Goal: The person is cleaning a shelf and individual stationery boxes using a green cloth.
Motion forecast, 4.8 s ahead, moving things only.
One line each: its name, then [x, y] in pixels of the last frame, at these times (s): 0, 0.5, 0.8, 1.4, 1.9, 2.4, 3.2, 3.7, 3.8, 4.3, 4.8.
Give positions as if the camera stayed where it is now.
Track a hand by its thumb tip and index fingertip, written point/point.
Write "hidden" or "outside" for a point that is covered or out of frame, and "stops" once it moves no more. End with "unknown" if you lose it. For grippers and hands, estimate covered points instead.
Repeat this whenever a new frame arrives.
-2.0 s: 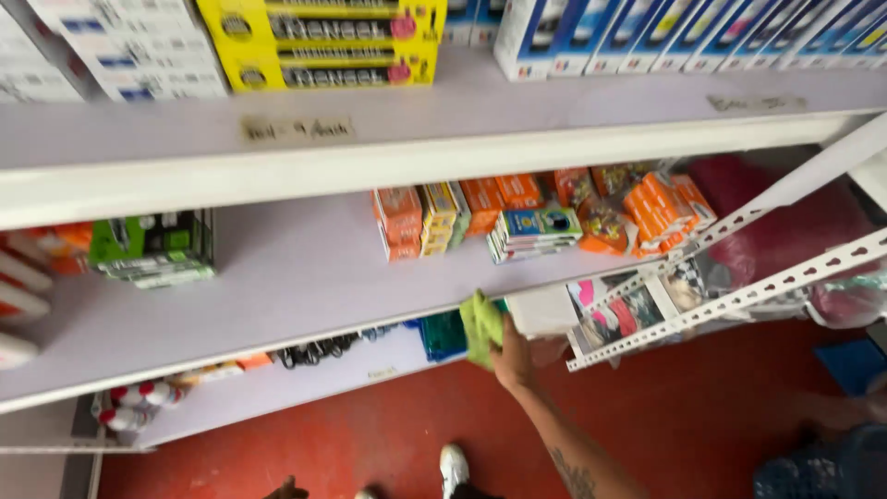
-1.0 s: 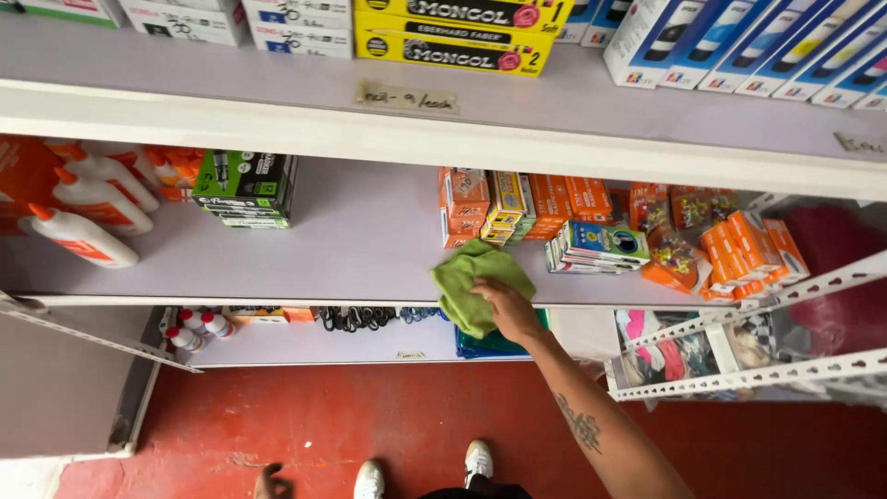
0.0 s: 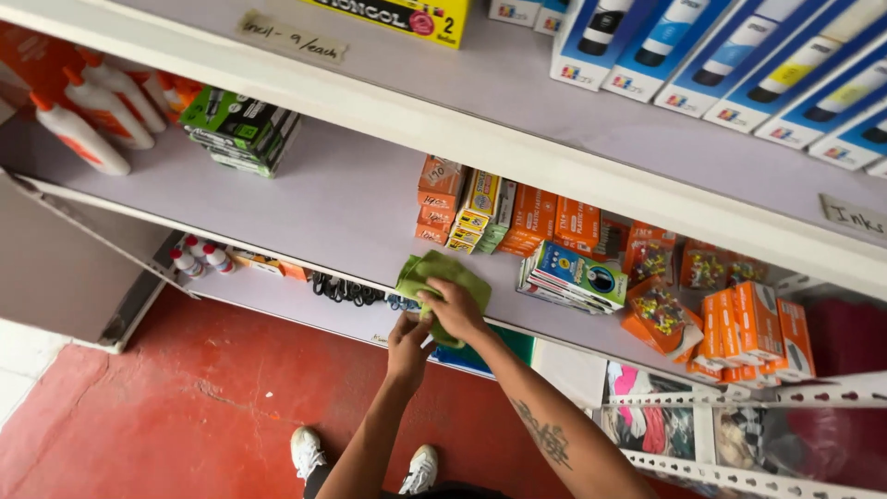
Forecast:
green cloth: [441, 286] [445, 316] [432, 329] [458, 346] [455, 371] [550, 420] [567, 413] [491, 346] [487, 336] [372, 330] [267, 389]
blue and green pen box: [579, 274] [579, 274] [579, 274] [579, 274] [579, 274] [579, 274] [581, 272] [439, 362] [413, 370] [312, 385] [265, 340]
left hand: [429, 319]/[428, 324] [380, 337]/[389, 316] [374, 345]/[384, 331] [425, 354]/[416, 323] [460, 387]/[473, 355] [520, 337]/[526, 319] [554, 310]/[545, 256] [427, 404]/[417, 346] [392, 419]/[380, 360] [283, 427]/[280, 362] [170, 351]/[214, 332]
right hand: [420, 293]/[426, 284] [495, 297]/[503, 276] [500, 353]/[494, 342] [493, 352]/[488, 342] [469, 419]/[501, 369] [588, 402]/[566, 389] [617, 405]/[587, 385] [496, 332]/[498, 327] [498, 326]/[488, 324] [383, 310]/[382, 328] [272, 344]/[277, 345]

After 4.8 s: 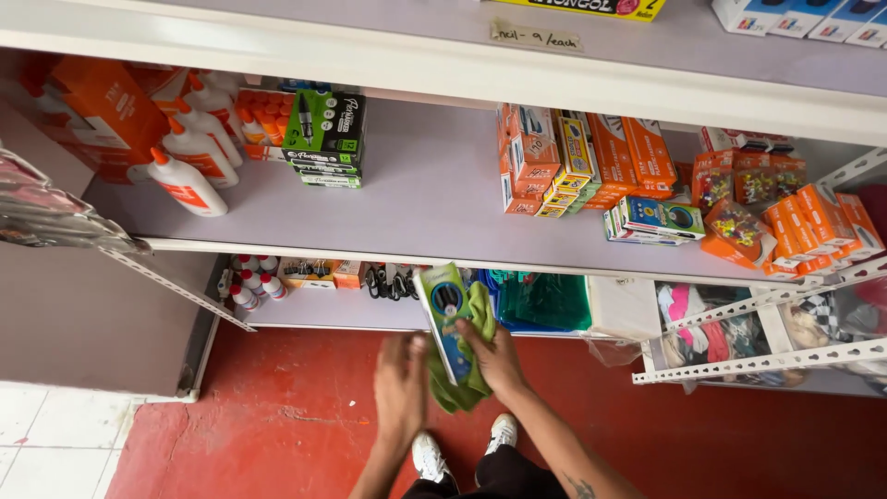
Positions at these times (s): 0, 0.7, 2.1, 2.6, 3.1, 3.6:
green cloth: [464, 363] [502, 354] [488, 343] [479, 340] [477, 307] [513, 269]
blue and green pen box: [449, 322] [443, 327] [461, 343] [455, 339] [451, 298] [468, 266]
left hand: [416, 339]/[413, 323] [435, 356]/[417, 336] [443, 368]/[436, 362] [452, 377]/[437, 377] [453, 333]/[436, 337] [458, 283]/[459, 276]
right hand: [460, 323]/[453, 326] [547, 320]/[493, 311] [508, 296]/[470, 303] [465, 302]/[455, 313] [460, 293]/[459, 288] [540, 237]/[507, 246]

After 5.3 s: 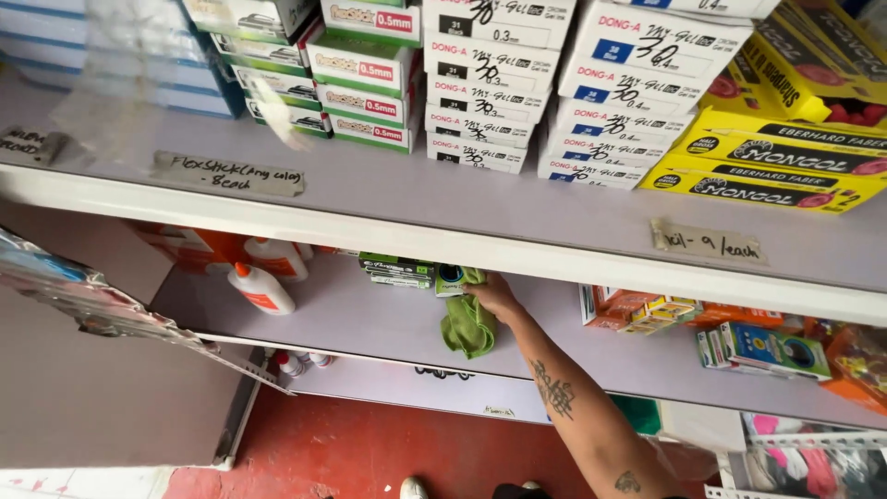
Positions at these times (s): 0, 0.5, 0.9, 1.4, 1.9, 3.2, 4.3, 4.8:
green cloth: [468, 323] [454, 318] [486, 354] [639, 444] outside [733, 394] [662, 415] [682, 403]
blue and green pen box: [776, 349] [776, 349] [776, 349] [776, 349] [776, 347] [677, 437] [635, 460] [676, 468]
right hand: [461, 284]/[470, 279] [450, 283]/[462, 274] [489, 332]/[498, 309] [662, 426]/[661, 405] outside [804, 391]/[715, 362] [686, 413]/[696, 407] [721, 382]/[687, 396]

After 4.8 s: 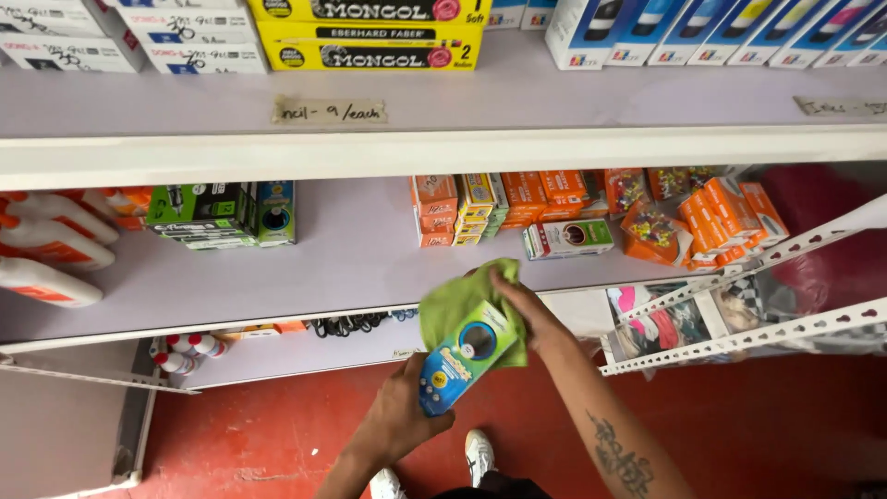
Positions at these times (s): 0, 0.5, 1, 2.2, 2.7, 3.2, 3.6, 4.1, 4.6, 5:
green cloth: [464, 298] [491, 347] [524, 358] [385, 290] [469, 294] [608, 365] [620, 376] [661, 331] [629, 285] [616, 297]
blue and green pen box: [467, 356] [493, 299] [499, 324] [378, 337] [458, 318] [464, 265] stops
green, white and red pen box: [572, 237] [572, 237] [572, 237] [572, 237] [572, 237] [572, 237] [572, 237] [588, 247] [570, 301] [539, 340]
left hand: [450, 415]/[432, 375] [449, 329]/[448, 326] [469, 329]/[454, 321] [337, 322]/[343, 325] [443, 296]/[443, 295] [440, 265]/[417, 271] [552, 274]/[548, 227] [565, 275]/[562, 233] [572, 338]/[554, 297] [537, 371]/[544, 362]
right hand: [487, 270]/[474, 291] [495, 312]/[491, 306] [515, 311]/[517, 331] [373, 300]/[379, 288] [457, 291]/[468, 303] [621, 345]/[624, 346] [633, 364]/[631, 369] [669, 313]/[664, 314] [623, 276]/[618, 255] [584, 300]/[580, 271]

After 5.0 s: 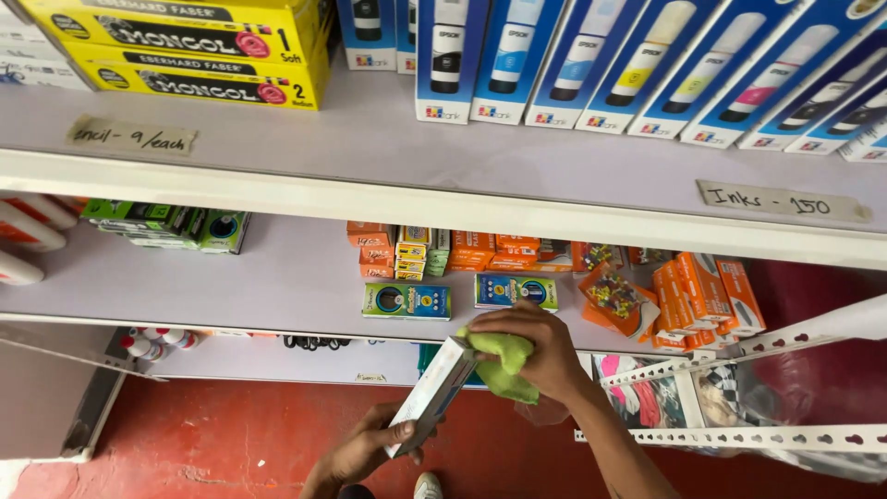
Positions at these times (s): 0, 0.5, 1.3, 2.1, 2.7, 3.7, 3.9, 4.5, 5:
green cloth: [506, 363] [482, 358] [440, 329] [219, 326] [204, 357] [261, 361] [279, 346] [262, 375] [181, 399]
green, white and red pen box: [431, 394] [408, 403] [355, 404] [277, 358] [229, 358] [239, 324] [266, 304] [209, 406] [168, 435]
left hand: [415, 428]/[440, 418] [379, 436]/[417, 434] [334, 435]/[369, 414] [257, 371]/[307, 376] [224, 378]/[255, 377] [125, 390]/[189, 352] [214, 416]/[252, 382] [139, 413]/[176, 405] [169, 451]/[191, 422]
right hand: [472, 360]/[471, 328] [469, 351]/[443, 333] [453, 309]/[438, 288] [183, 362]/[232, 284] [184, 379]/[206, 331] [237, 350]/[278, 311] [256, 334]/[285, 325] [230, 387]/[241, 364] [165, 403]/[192, 381]

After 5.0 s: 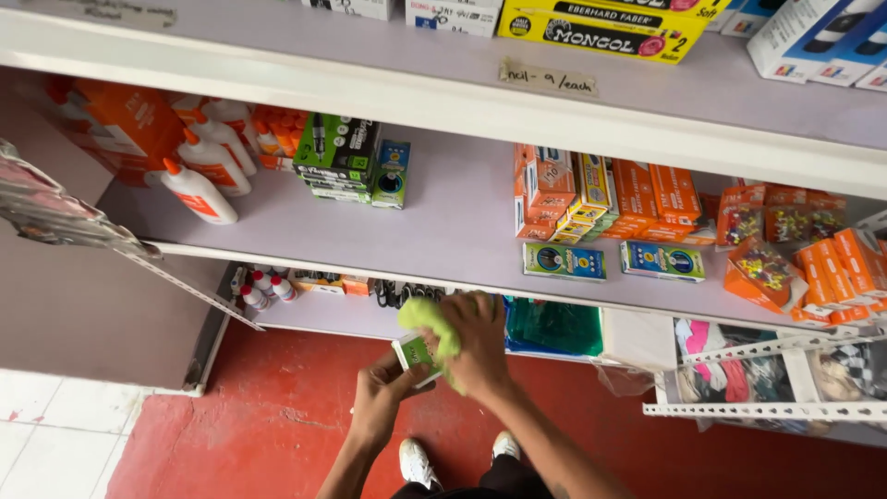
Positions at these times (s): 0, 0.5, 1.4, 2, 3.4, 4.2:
green cloth: [431, 326] [493, 309] [487, 328] [476, 354] [472, 325] [416, 219]
green, white and red pen box: [419, 356] [443, 337] [439, 368] [432, 361] [411, 267] [390, 185]
left hand: [428, 368]/[433, 347] [429, 371]/[432, 352] [425, 336]/[433, 339] [413, 350]/[418, 346] [392, 246]/[402, 254] [361, 325]/[368, 323]
right hand: [421, 328]/[437, 312] [488, 293]/[487, 291] [485, 321]/[479, 319] [460, 341]/[453, 334] [442, 306]/[446, 318] [401, 191]/[411, 187]

